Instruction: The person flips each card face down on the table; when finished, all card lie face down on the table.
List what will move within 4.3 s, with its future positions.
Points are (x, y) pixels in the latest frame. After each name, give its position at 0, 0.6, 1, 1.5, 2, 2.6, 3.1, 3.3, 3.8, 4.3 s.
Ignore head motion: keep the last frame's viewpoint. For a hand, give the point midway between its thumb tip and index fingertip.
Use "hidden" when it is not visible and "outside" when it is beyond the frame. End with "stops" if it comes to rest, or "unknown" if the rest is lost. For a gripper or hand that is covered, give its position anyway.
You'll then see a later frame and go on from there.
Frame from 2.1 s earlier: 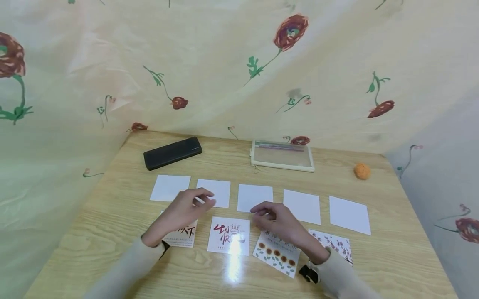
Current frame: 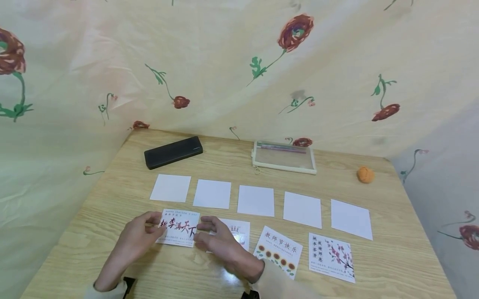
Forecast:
white card with red and black calligraphy (桃李满天下): (179, 228) (179, 226) (178, 225) (182, 225) (181, 224) (177, 218) (177, 224) stops
left hand: (171, 222) (172, 221) (176, 218) (192, 220) (189, 215) (169, 207) (167, 216) stops
right hand: (205, 228) (207, 223) (208, 220) (199, 220) (196, 219) (205, 215) (207, 217) stops

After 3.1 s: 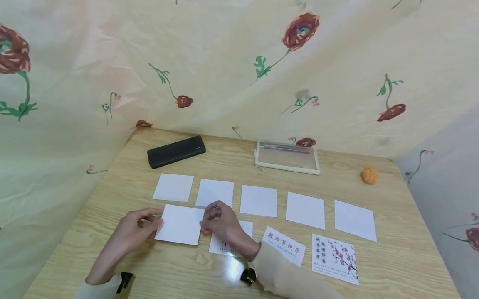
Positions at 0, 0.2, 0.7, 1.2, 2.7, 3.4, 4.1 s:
left hand: (170, 216) (171, 216) (172, 216) (172, 214) (225, 220) (227, 224) (232, 228)
right hand: (210, 217) (209, 218) (209, 218) (212, 217) (265, 223) (267, 222) (265, 219)

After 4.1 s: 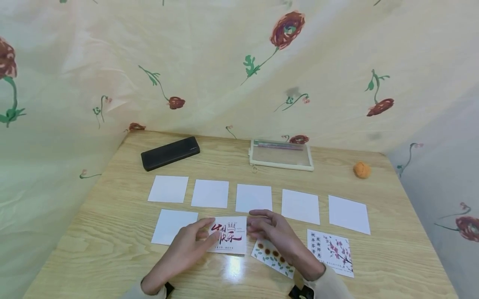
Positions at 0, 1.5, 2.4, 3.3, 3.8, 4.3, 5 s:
white birthday card with red lettering (生日快乐): (228, 235) (233, 225) (228, 231) stops
left hand: (227, 226) (229, 221) (221, 227) (222, 228) (224, 227) (245, 231) (267, 237)
right hand: (259, 216) (254, 217) (257, 222) (258, 221) (267, 220) (285, 227) (308, 235)

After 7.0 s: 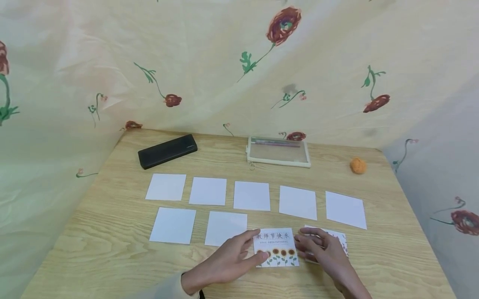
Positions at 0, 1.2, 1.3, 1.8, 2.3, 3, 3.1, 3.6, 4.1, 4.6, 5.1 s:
white card with sunflower design: (275, 248) (276, 247) (275, 248) (275, 249) (276, 241) (278, 235) (279, 234) (278, 234) stops
left hand: (271, 239) (277, 242) (279, 242) (286, 242) (275, 232) (271, 231) (271, 232) (269, 230) (269, 233) (270, 234) (288, 242)
right hand: (307, 234) (306, 230) (304, 231) (287, 234) (295, 230) (305, 226) (306, 226) (303, 227) (302, 229) (305, 229) (318, 229)

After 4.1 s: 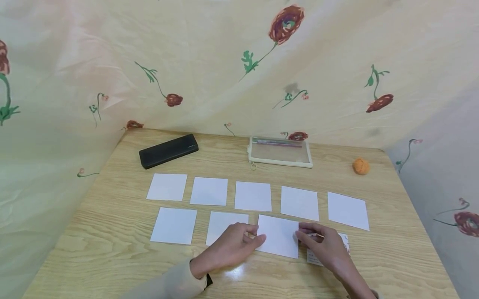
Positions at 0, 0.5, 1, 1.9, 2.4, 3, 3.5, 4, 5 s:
left hand: (271, 233) (271, 235) (290, 243) (325, 249) (331, 249) (332, 252) (332, 253) (333, 251) (335, 242)
right hand: (304, 230) (306, 230) (320, 230) (356, 239) (358, 240) (356, 240) (363, 239) (361, 234) (339, 237)

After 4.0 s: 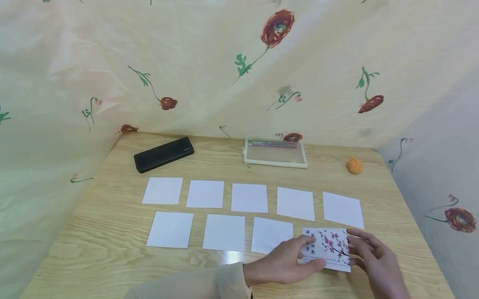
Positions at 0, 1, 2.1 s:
left hand: (329, 250) (330, 241) (318, 242)
right hand: (356, 232) (334, 236) (347, 235)

